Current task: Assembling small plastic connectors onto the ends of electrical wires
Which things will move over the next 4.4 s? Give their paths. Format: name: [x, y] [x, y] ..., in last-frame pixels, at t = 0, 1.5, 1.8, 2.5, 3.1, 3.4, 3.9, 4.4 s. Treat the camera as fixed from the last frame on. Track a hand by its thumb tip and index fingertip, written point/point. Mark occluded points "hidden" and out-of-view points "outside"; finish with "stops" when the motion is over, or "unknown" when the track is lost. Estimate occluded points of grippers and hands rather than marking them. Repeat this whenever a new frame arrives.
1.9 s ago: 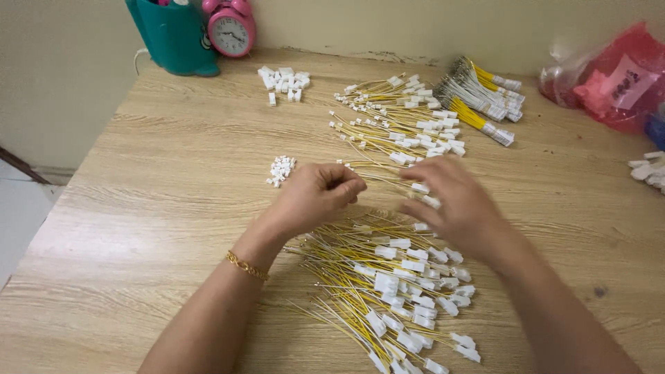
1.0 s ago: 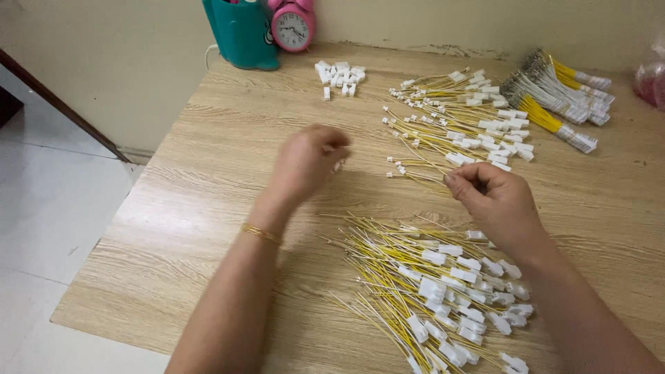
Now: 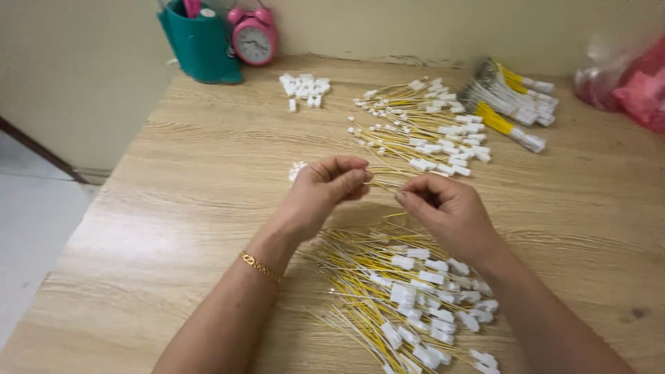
yellow and white wire pair with white plug: [401, 197] [418, 208] [418, 209] [416, 212] [415, 210] [409, 208] [405, 203] [403, 186]
small white plastic connector: [367, 175] [385, 201] [386, 204] [388, 208] [390, 200] [390, 197] [377, 182] [376, 186]
left hand: [362, 175]/[364, 167] [380, 203]/[388, 184] [381, 206]/[389, 185] [384, 210]/[393, 188] [387, 203]/[391, 195] [386, 197]/[389, 192] [372, 185]/[376, 181] [373, 187]/[375, 183]
right hand: [400, 197]/[399, 193] [402, 204]/[407, 210] [404, 206]/[406, 212] [401, 209]/[404, 216] [400, 204]/[401, 208] [402, 195]/[399, 198] [394, 204]/[390, 206] [407, 193]/[402, 189]

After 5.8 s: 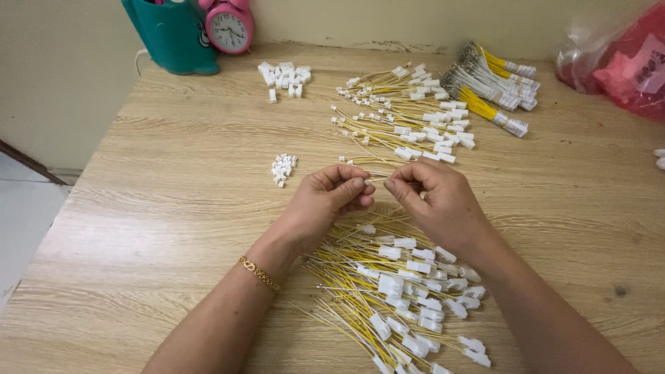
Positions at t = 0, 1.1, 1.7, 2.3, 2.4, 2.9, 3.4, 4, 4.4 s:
yellow and white wire pair with white plug: [387, 181] [389, 186] [389, 187] [389, 173] [391, 164] [392, 183] [392, 183] hidden hidden
yellow and white wire pair with white plug: hidden hidden hidden [383, 217] [383, 217] [390, 209] [393, 206] [394, 197] [399, 200]
small white plastic connector: [367, 182] [373, 189] [375, 189] [370, 174] [358, 163] hidden hidden hidden hidden
left hand: [362, 181]/[367, 176] [368, 190]/[373, 185] [369, 190]/[374, 185] [365, 174]/[367, 167] [356, 169]/[359, 156] [371, 190]/[377, 174] [386, 206]/[391, 201] [385, 197]/[389, 193] [387, 198]/[394, 203]
right hand: [391, 179]/[390, 186] [391, 190]/[394, 195] [387, 193]/[392, 198] [397, 175]/[392, 177] [408, 173]/[402, 168] [413, 211]/[414, 202] [409, 209]/[404, 196] [416, 188]/[404, 186] [403, 203]/[399, 183]

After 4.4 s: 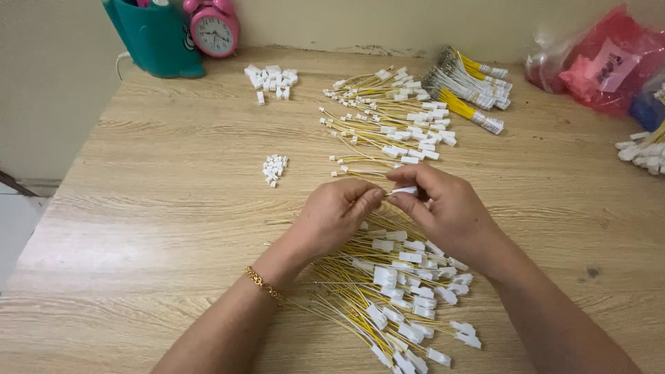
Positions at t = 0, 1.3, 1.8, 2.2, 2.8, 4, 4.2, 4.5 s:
yellow and white wire pair with white plug: [391, 193] [372, 190] [371, 186] [373, 185] [372, 186] [379, 187] stops
left hand: [379, 192]/[385, 197] [362, 192]/[362, 190] [366, 185]/[362, 195] [365, 191]/[364, 191] [366, 191]/[366, 190] [283, 184]/[287, 181] [304, 191]/[312, 183] [311, 180]/[317, 175]
right hand: [394, 196]/[390, 178] [380, 192]/[377, 196] stops

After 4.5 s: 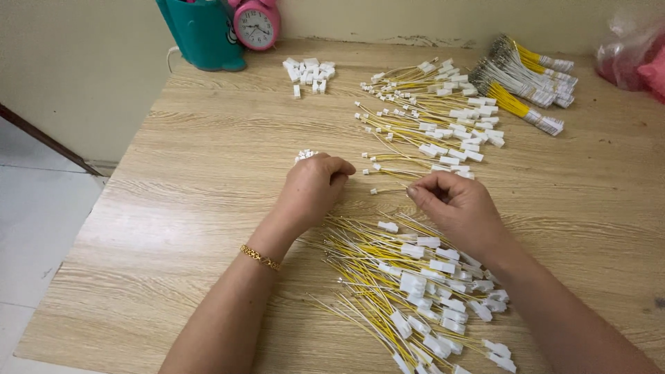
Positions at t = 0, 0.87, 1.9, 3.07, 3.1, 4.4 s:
yellow and white wire pair with white plug: [412, 190] [499, 122] [499, 128] [432, 179] [432, 179] [442, 189]
left hand: [343, 177]/[350, 172] [381, 202]/[381, 200] [447, 195]/[445, 198] [401, 172]/[412, 166] [401, 173]/[412, 167] [408, 179]/[416, 177]
right hand: [413, 192]/[411, 193] [498, 125]/[497, 130] [499, 131]/[497, 137] [432, 185]/[429, 185] [431, 185]/[429, 185] [431, 185]/[435, 187]

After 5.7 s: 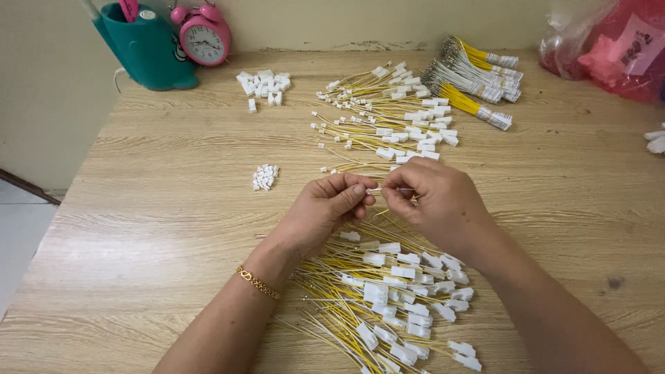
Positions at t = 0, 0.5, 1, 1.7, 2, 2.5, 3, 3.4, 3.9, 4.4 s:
yellow and white wire pair with white plug: [397, 193] [391, 193] [378, 187] stops
left hand: [365, 187]/[373, 185] [363, 183]/[372, 180] [355, 177]/[364, 174] [359, 185]/[367, 179] [359, 186]/[367, 180] [360, 186]/[369, 181] [362, 187]/[370, 184] [358, 184]/[366, 180] [362, 188]/[362, 176] [359, 188]/[360, 172]
right hand: [386, 190]/[388, 194] [384, 187]/[378, 189] [374, 200]/[371, 196] [383, 190]/[385, 190] [381, 189]/[385, 190] [385, 186]/[386, 189] [387, 181]/[387, 192] [375, 188]/[380, 191] [383, 188]/[385, 194] [385, 190]/[386, 190]

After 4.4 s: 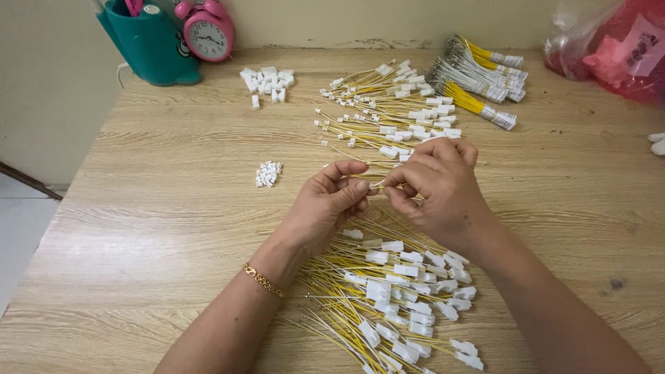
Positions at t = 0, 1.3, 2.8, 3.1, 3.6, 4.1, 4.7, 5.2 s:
yellow and white wire pair with white plug: [387, 185] [393, 193] [391, 165] [380, 149] [375, 136] stops
yellow and white wire pair with white plug: hidden hidden [417, 232] [441, 173] [401, 165] [403, 180] [375, 192] [384, 185]
left hand: [364, 186]/[364, 171] [372, 190]/[366, 172] [391, 161]/[389, 158] [387, 138]/[382, 136] [365, 144]/[368, 135] [355, 189]/[359, 186] [366, 194]/[364, 189] [285, 178]/[275, 163]
right hand: [389, 188]/[391, 189] [383, 191]/[386, 194] [457, 233]/[449, 224] [487, 188]/[470, 181] [444, 162]/[429, 166] [461, 168]/[447, 183] [381, 192]/[376, 192] [388, 188]/[385, 188]

